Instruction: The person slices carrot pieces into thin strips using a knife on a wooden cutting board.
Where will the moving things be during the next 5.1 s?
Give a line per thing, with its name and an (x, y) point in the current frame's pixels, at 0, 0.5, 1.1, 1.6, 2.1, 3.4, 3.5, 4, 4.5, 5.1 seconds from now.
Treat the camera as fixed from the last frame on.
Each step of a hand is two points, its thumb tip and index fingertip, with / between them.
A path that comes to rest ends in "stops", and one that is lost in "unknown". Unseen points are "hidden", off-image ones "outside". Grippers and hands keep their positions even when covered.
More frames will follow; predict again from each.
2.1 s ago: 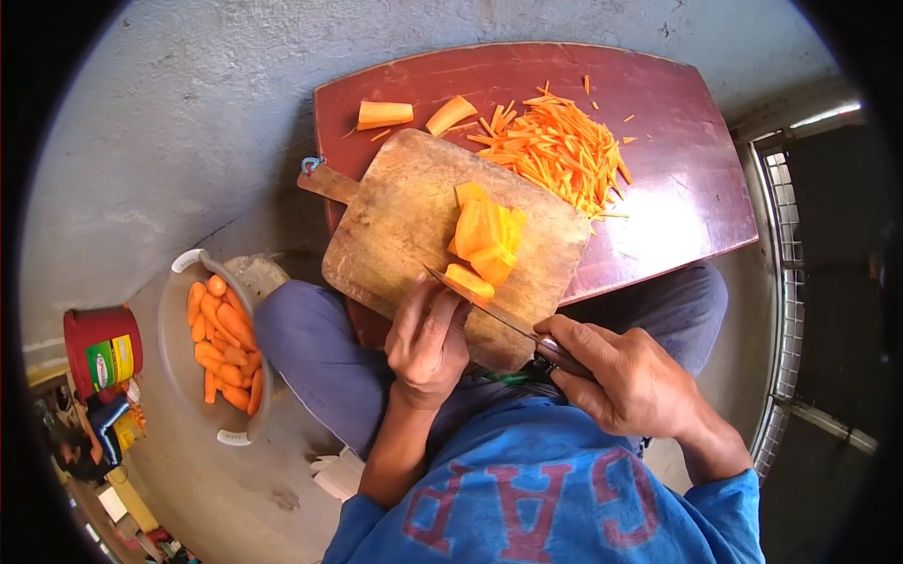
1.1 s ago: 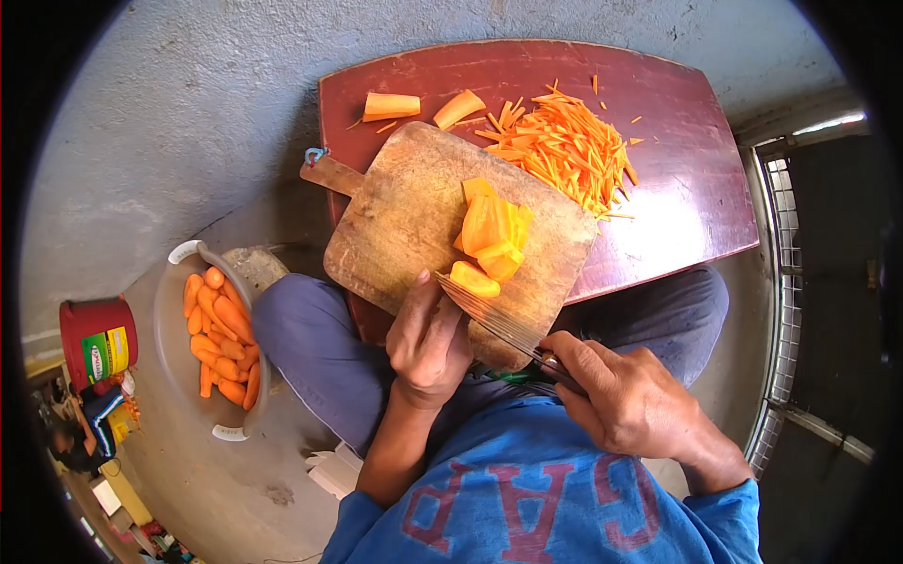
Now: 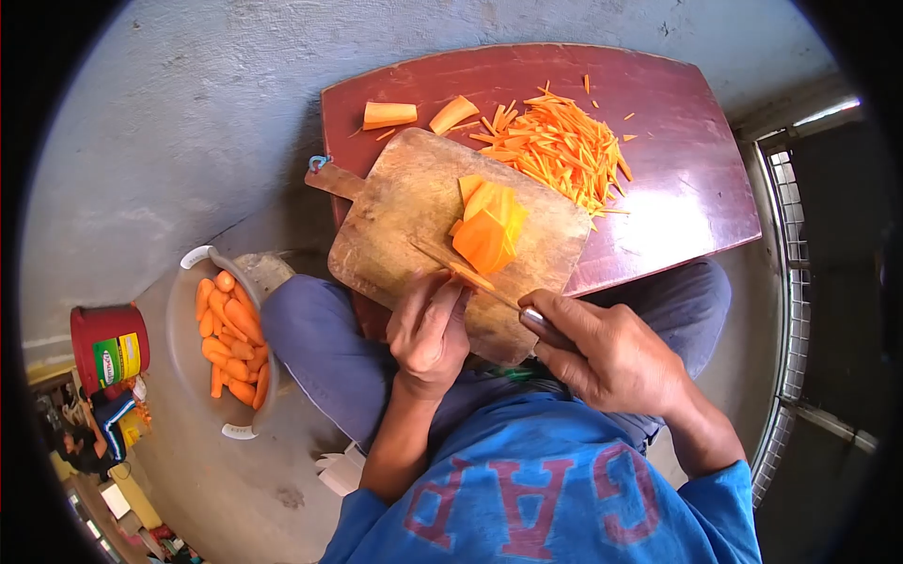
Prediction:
cleaver knife with wooden handle: (502, 299) (503, 315) (498, 320) (492, 315) (497, 278) (499, 315) (498, 309) (508, 298) (504, 303) (495, 316)
left hand: (463, 288)/(457, 276) (449, 294)/(454, 278) (449, 296)/(452, 279) (449, 299)/(450, 283) (463, 287)/(457, 277) (444, 299)/(451, 281) (444, 297)/(449, 280) (464, 288)/(459, 274) (459, 290)/(457, 277) (454, 297)/(453, 284)
right hand: (541, 358)/(527, 300) (548, 380)/(532, 314) (548, 377)/(523, 316) (537, 366)/(520, 318) (526, 314)/(517, 281) (540, 365)/(526, 317) (537, 361)/(525, 316) (547, 353)/(534, 305) (546, 356)/(530, 312) (531, 364)/(524, 322)

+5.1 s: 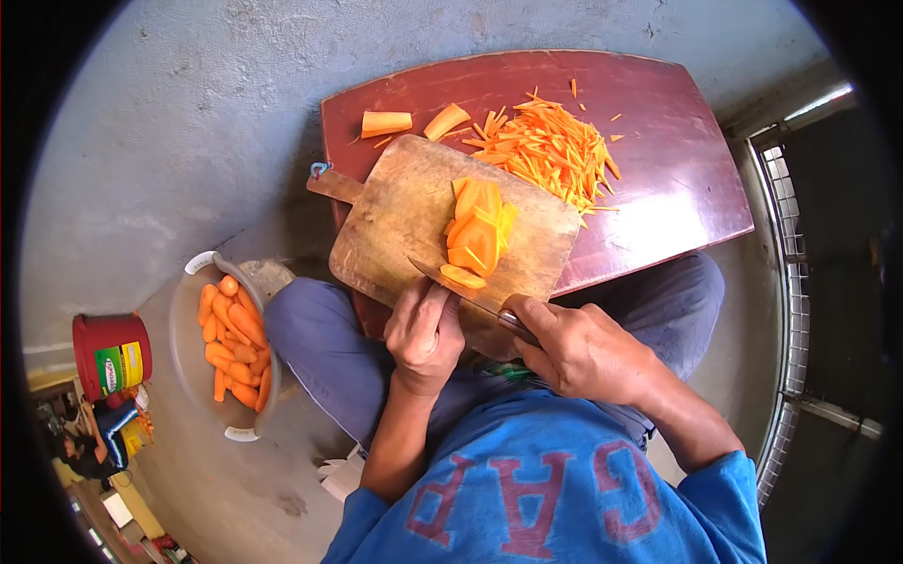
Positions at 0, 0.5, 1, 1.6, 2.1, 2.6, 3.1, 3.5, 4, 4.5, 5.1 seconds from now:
cleaver knife with wooden handle: (488, 307) (479, 294) (504, 268) (526, 273) (491, 304) (508, 321) (511, 332) (498, 313) (516, 328) (512, 330) (491, 308)
peeled carrot chunk: (459, 281) (462, 283) (465, 273) (437, 290) (448, 295) (451, 294) stops
left hand: (449, 292)/(447, 278) (451, 290)/(448, 281) (478, 285)/(460, 254) (456, 285)/(432, 276) (459, 304)/(442, 279) (459, 303)/(437, 283) (461, 301)/(440, 281) (461, 298)/(438, 278) stops
right hand: (524, 353)/(516, 313) (511, 335)/(504, 305) (520, 306)/(510, 291) (547, 325)/(542, 291) (514, 350)/(505, 309) (538, 372)/(526, 321) (544, 379)/(528, 331) (528, 354)/(517, 312) (549, 381)/(534, 326) (542, 380)/(528, 331) (509, 346)/(497, 307)

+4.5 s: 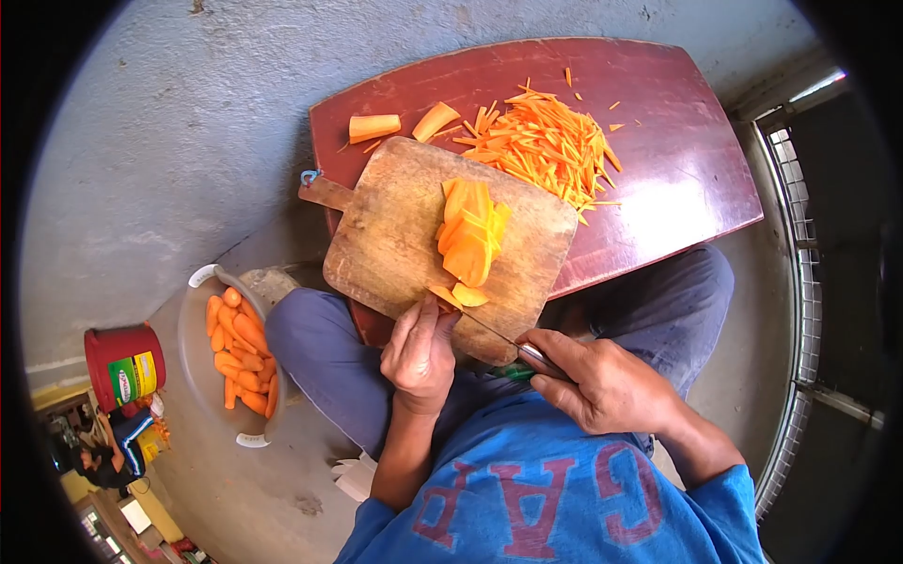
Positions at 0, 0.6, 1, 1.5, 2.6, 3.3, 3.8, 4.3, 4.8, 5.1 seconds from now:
cleaver knife with wooden handle: (505, 340) (485, 316) (497, 237) (533, 211) (505, 219) (504, 239) (512, 239) (509, 235) (515, 233) (511, 217)
large pile of flat carrot slices: (471, 231) (471, 231) (468, 244) (472, 223) (452, 233) stops
left hand: (451, 310)/(431, 294) (448, 305)/(429, 288) (479, 306)/(451, 261) (461, 277)/(434, 233) (266, 366)/(261, 354) (419, 440)/(414, 431) (424, 446)/(414, 435) (426, 437)/(418, 428) (297, 381)/(301, 371) (371, 330)/(335, 295)
right hand: (536, 391)/(522, 341) (504, 355)/(491, 315) (529, 285)/(517, 247) (551, 253)/(546, 205) (517, 269)/(509, 232) (547, 272)/(537, 241) (563, 287)/(553, 259) (553, 296)/(542, 271) (561, 287)/(547, 258) (515, 293)/(510, 230)

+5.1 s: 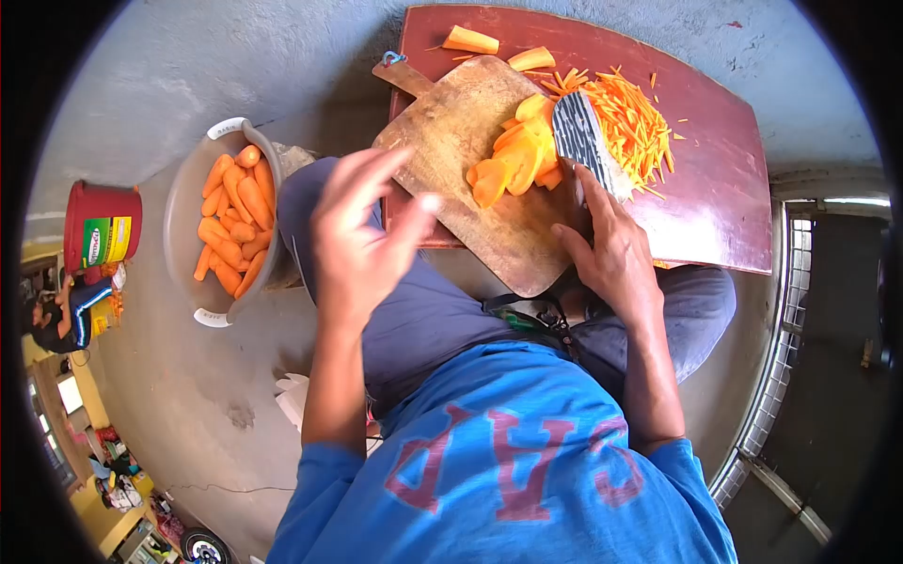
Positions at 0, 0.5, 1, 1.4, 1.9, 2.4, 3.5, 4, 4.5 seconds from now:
cleaver knife with wooden handle: (588, 158) (605, 187) (559, 163) (582, 186) (592, 187) (600, 184) (586, 187) stops
large pile of flat carrot slices: (521, 155) (531, 145) (522, 136) (502, 134) (497, 121) (501, 123) (486, 126) (486, 126) (502, 116)
left hand: (431, 199)/(410, 148) (517, 186)/(519, 111) (531, 182)/(516, 115) (526, 184)/(504, 108) (521, 170)/(510, 105) (521, 163)/(504, 107) (659, 542)/(646, 510) outside (504, 146)/(498, 93)
right hand: (565, 228)/(582, 169) (618, 233)/(631, 188) (580, 209)/(589, 163) (610, 217)/(613, 179) (605, 230)/(595, 186) (610, 217)/(595, 180) (610, 218)/(612, 173) stops

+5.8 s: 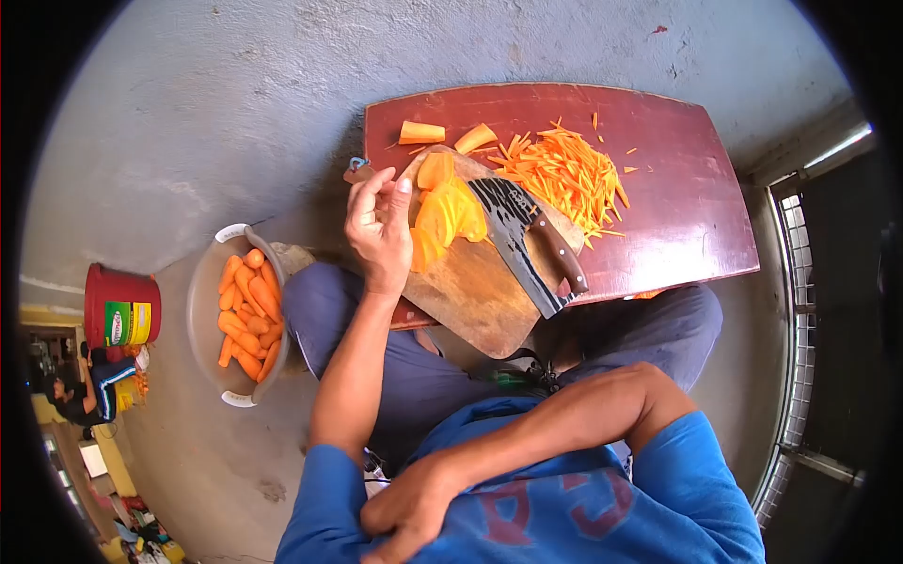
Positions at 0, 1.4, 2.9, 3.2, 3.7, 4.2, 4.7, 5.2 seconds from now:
cleaver knife with wooden handle: (528, 243) (528, 243) (546, 254) (554, 254) (555, 254) (559, 255) (549, 248) (545, 226)
large pile of flat carrot slices: (446, 211) (446, 205) (452, 204) (452, 205) (453, 206) (451, 201) (451, 201) (438, 191)
small stack of carrot slices: hidden hidden (445, 219) (442, 223) (440, 228) (491, 263) stops
broad single carrot slice: (435, 171) (435, 171) (435, 171) (435, 171) (435, 171) (435, 171) (435, 171) (406, 156)
left hand: (406, 182)/(393, 170) (450, 228)/(418, 180) (463, 231)/(444, 178) (451, 246)/(447, 191) (435, 243)/(436, 198) (496, 273)/(482, 235) (432, 273)/(424, 243) (448, 243)/(439, 212)
right hand: (371, 563)/(411, 536) (521, 290)/(521, 265) (571, 292)/(572, 253) (571, 285)/(578, 249) (572, 287)/(578, 249) (580, 308)/(580, 251) (595, 296)/(586, 259) (573, 264)/(567, 231)

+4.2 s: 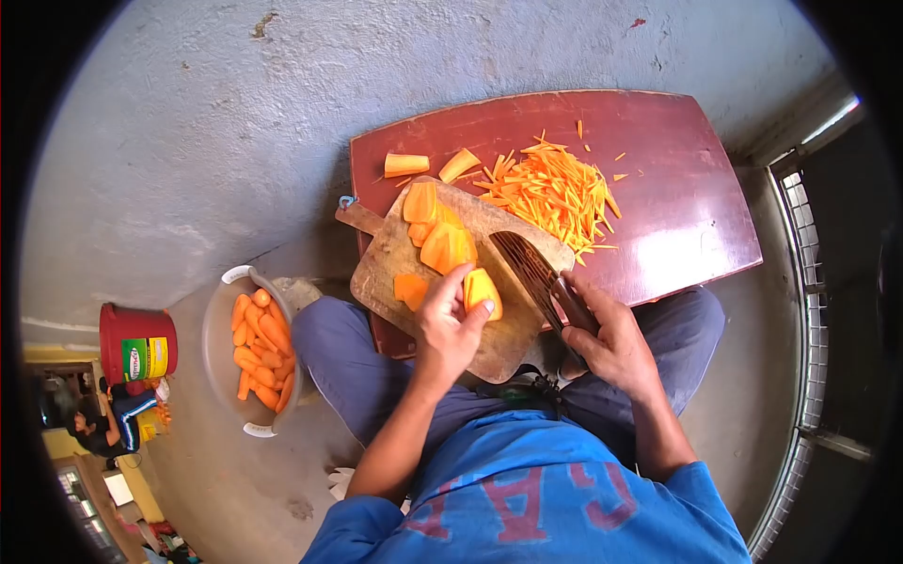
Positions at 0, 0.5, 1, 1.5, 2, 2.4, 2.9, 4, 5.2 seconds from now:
cleaver knife with wooden handle: (542, 288) (536, 281) (531, 259) (540, 292) (524, 321) (524, 334) (520, 337) (504, 319) (511, 336)
broad single carrot slice: (420, 202) (420, 202) (390, 193) stops
left hand: (487, 304)/(470, 267) (426, 308)/(415, 280) (438, 279)/(426, 249) (482, 323)/(483, 276) (490, 331)/(483, 293) (488, 333)/(489, 302) (492, 331)/(498, 310) (486, 332)/(495, 315) (489, 331)/(491, 308)
right hand: (569, 333)/(567, 276) (584, 321)/(573, 285) (560, 292)/(553, 258) (564, 334)/(561, 299) (546, 369)/(546, 326) (541, 378)/(539, 324) (545, 391)/(544, 343) (528, 370)/(522, 327) (528, 373)/(524, 336)

